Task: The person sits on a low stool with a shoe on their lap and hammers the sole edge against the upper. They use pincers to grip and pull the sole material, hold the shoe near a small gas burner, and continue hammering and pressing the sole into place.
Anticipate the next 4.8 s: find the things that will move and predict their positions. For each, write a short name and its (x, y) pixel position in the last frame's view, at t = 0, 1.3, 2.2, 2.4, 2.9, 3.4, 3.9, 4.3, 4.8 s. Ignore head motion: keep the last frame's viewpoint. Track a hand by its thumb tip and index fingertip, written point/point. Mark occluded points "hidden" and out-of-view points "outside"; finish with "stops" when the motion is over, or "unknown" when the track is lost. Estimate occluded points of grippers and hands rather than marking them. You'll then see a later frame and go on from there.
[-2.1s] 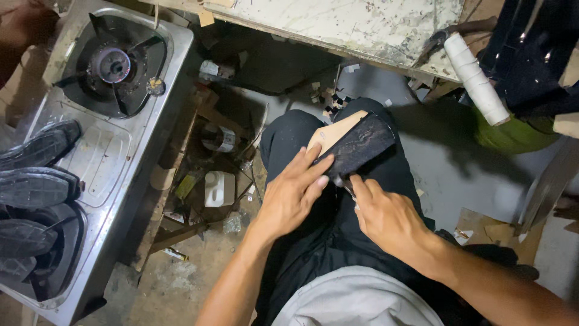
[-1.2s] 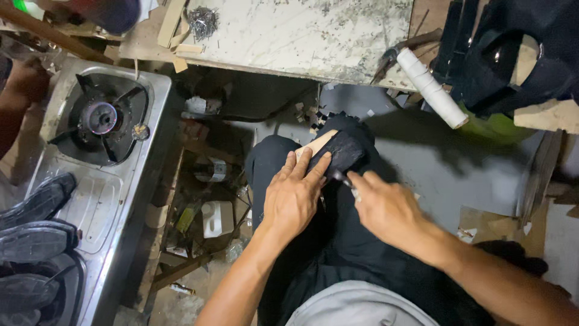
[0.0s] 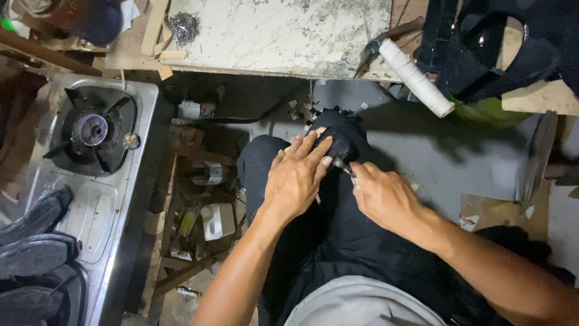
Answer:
black shoe on a wooden last: (329, 150) (317, 154) (319, 151) (318, 151) (313, 149) (304, 151) (301, 151) stops
pincers with white-wrapped handles: (349, 174) (332, 187) (349, 174) (334, 164) (351, 174) (327, 166) (310, 177) (317, 180) (308, 182)
left hand: (327, 164)/(326, 139) (304, 182)/(308, 157) (308, 167)/(309, 142) (300, 165)/(303, 139) (299, 168)/(301, 137) (290, 184)/(287, 141) (287, 188)/(276, 150) stops
right hand: (356, 186)/(355, 165) (340, 201)/(333, 179) (350, 186)/(353, 177) (338, 174)/(343, 166) (333, 176)/(334, 169) (329, 176)/(339, 174) (313, 187)/(321, 183) (304, 187)/(311, 180) (311, 192)/(321, 192)

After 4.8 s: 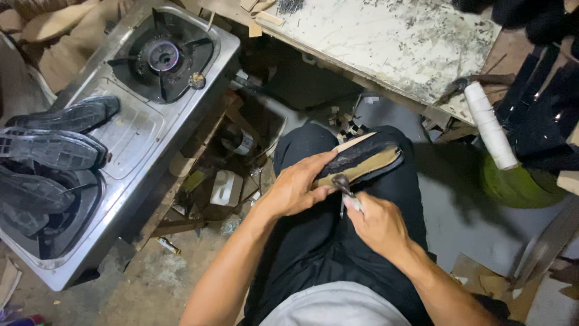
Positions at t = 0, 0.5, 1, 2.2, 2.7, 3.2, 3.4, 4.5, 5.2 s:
black shoe on a wooden last: (355, 161) (377, 161) (354, 170) (354, 176) (347, 167) (355, 178) (357, 180) (365, 177) (371, 176)
pincers with white-wrapped handles: (348, 194) (347, 236) (352, 226) (379, 111) (367, 65) (355, 224) (357, 222) (368, 218) (373, 210)
left hand: (326, 191)/(333, 151) (389, 153)/(401, 109) (324, 187)/(310, 163) (319, 203)/(323, 174) (316, 198)/(320, 169) (324, 213)/(335, 185) (325, 217)/(337, 189) (338, 201)/(351, 172) (356, 192)/(365, 162)
right hand: (349, 204)/(357, 208) (343, 240)/(345, 221) (353, 234)/(341, 235) (381, 120)/(386, 119) (366, 85)/(368, 82) (357, 236)/(352, 220) (357, 234)/(354, 212) (368, 228)/(362, 210) (380, 230)/(383, 203)

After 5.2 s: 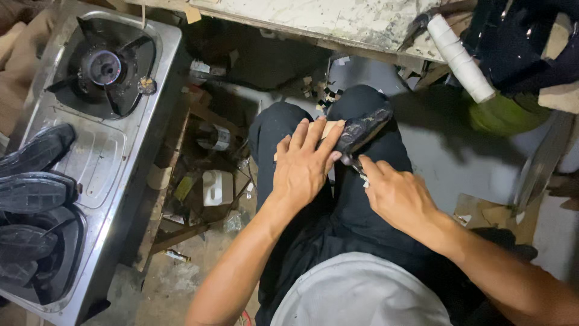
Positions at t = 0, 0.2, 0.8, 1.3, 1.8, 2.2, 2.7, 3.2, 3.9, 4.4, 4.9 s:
black shoe on a wooden last: (348, 136) (347, 133) (346, 130) (334, 129) (335, 128) (323, 136) (340, 192) (362, 189) (359, 188) (365, 194) (365, 198)
pincers with white-wrapped handles: (358, 170) (370, 169) (384, 154) (371, 132) (319, 159) (350, 156) (381, 195) (390, 172) (395, 183) (396, 173) (398, 179)
left hand: (337, 155)/(339, 123) (334, 151)/(335, 114) (331, 148)/(333, 109) (286, 155)/(288, 134) (284, 154)/(291, 138) (281, 154)/(288, 137) (340, 178)/(328, 126) (367, 177)/(365, 119) (369, 169)/(374, 131) (376, 170)/(380, 130) (374, 169)/(379, 138)
right hand: (369, 188)/(367, 161) (369, 180)/(370, 160) (373, 159)/(377, 150) (367, 143)/(376, 146) (330, 176)/(332, 169) (347, 166)/(351, 169) (378, 202)/(371, 200) (420, 187)/(391, 151) (402, 194)/(391, 160) (414, 195)/(405, 155) (405, 200)/(400, 162)

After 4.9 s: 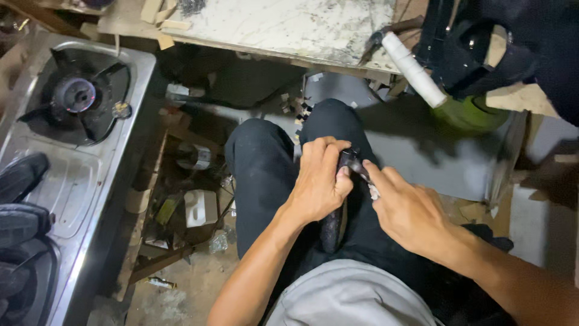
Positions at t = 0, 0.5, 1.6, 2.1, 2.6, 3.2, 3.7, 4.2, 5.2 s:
black shoe on a wooden last: (338, 201) (334, 204) (327, 202) (324, 197) (337, 205) (337, 212) (342, 213) (341, 210) (332, 209)
pincers with white-wrapped handles: (367, 181) (349, 190) (339, 178) (355, 187) (370, 188) (373, 198) (373, 196) (373, 194) (347, 198)
left hand: (344, 173)/(345, 144) (329, 174)/(335, 151) (305, 147)/(320, 148) (308, 166)/(319, 141) (342, 170)/(347, 142) (331, 191)/(342, 165) (349, 201)/(350, 147) (349, 193)/(348, 146) (315, 186)/(319, 159)
right hand: (376, 200)/(367, 165) (357, 206)/(357, 171) (346, 196)/(353, 180) (354, 197)/(352, 186) (382, 206)/(369, 171) (378, 206)/(373, 192) (385, 217)/(372, 179) (385, 211)/(373, 174) (355, 214)/(350, 189)

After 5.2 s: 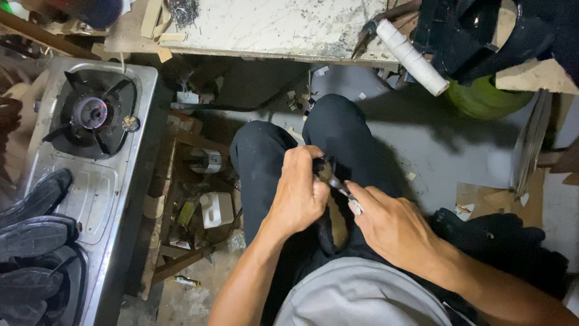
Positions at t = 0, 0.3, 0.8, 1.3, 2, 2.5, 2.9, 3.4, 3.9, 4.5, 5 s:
black shoe on a wooden last: (332, 206) (319, 200) (319, 198) (289, 187) (269, 167) (274, 169) (276, 168) (274, 171) (268, 167) (304, 149) (301, 145)
pincers with white-wrapped handles: (346, 195) (365, 217) (308, 178) (294, 189) (270, 184) (271, 200) (271, 206) (278, 220) (303, 238) (295, 218) (295, 218)
hammer with white-wrapped handle: (407, 53) (407, 53) (407, 53) (407, 53) (407, 53) (407, 53) (407, 53) (407, 53) (407, 53) (407, 53) (388, 43)
left hand: (314, 183)/(316, 156) (291, 150)/(310, 148) (287, 145)/(306, 147) (255, 156)/(271, 150) (260, 172)/(255, 148) (261, 183)/(257, 157) (261, 185)/(260, 164) (265, 196)/(266, 173) (230, 187)/(237, 168) (283, 185)/(270, 155) (280, 183)/(267, 156)
right hand: (356, 211)/(350, 185) (353, 213)/(355, 194) (327, 190)/(336, 187) (310, 192)/(318, 186) (314, 188)/(294, 156) (307, 208)/(289, 172) (303, 208)/(286, 178) (298, 223)/(289, 193) (334, 236)/(319, 212) (359, 156)/(357, 138) (386, 69)/(393, 48)

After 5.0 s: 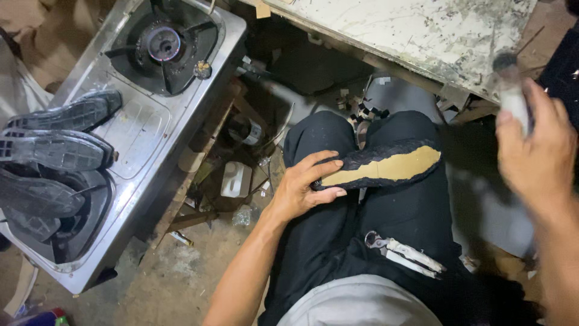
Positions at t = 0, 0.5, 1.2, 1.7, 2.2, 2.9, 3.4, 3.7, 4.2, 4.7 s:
hammer with white-wrapped handle: (513, 98) (448, 219) (441, 262) (380, 226) (426, 281) (412, 260) (374, 188) (375, 194) (416, 222) (415, 207)
left hand: (341, 195)/(339, 164) (340, 196)/(335, 162) (342, 194)/(331, 152) (341, 195)/(328, 147) (342, 192)/(331, 149) (343, 185)/(329, 145) (341, 184)/(331, 146) (339, 183)/(329, 145) (342, 191)/(328, 150) (340, 206)/(327, 167)
right hand: (498, 123)/(516, 106) (400, 222)/(406, 196) (380, 237)/(384, 206) (371, 235)/(374, 209) (370, 237)/(376, 221) (374, 219)/(379, 205) (368, 212)/(368, 189) (369, 214)/(371, 190) (395, 228)/(397, 210) (407, 232)/(412, 222)

